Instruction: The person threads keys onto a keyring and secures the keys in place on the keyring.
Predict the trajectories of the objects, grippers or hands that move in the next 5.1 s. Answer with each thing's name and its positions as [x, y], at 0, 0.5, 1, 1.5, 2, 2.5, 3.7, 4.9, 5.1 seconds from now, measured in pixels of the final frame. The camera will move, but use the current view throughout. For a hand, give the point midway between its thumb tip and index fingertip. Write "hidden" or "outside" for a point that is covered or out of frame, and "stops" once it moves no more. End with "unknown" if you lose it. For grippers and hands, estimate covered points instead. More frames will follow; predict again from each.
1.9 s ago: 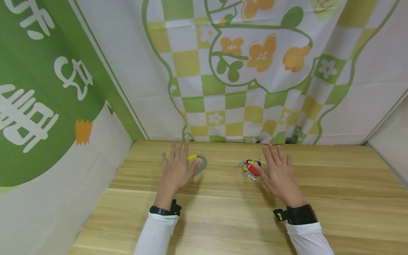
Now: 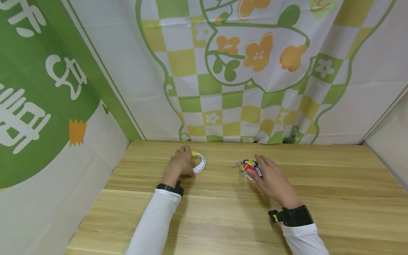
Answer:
left hand: [187, 161] [190, 161] [190, 161] [192, 159] [193, 157] [195, 153] [194, 161] [198, 160] [198, 159]
right hand: [245, 162] [245, 162] [246, 162] [246, 162] [245, 162] [245, 162] [254, 172] [249, 158] [245, 155]

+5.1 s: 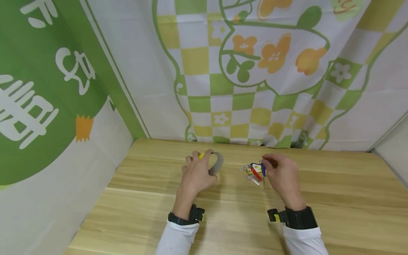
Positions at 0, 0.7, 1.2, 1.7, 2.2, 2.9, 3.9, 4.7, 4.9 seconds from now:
perforated metal keyring plate with yellow handle: [208, 164] [209, 164] [209, 165] [211, 165] [212, 165] [215, 166] [223, 170] stops
key with blue tag: [263, 169] [248, 172] [247, 175] [247, 175] [247, 174] [246, 175] [242, 176] [240, 179] [239, 180]
left hand: [207, 161] [208, 162] [208, 162] [209, 163] [210, 163] [214, 164] [221, 170] stops
right hand: [255, 158] [242, 161] [238, 162] [240, 161] [239, 162] [240, 164] [238, 165] [237, 168] [237, 169]

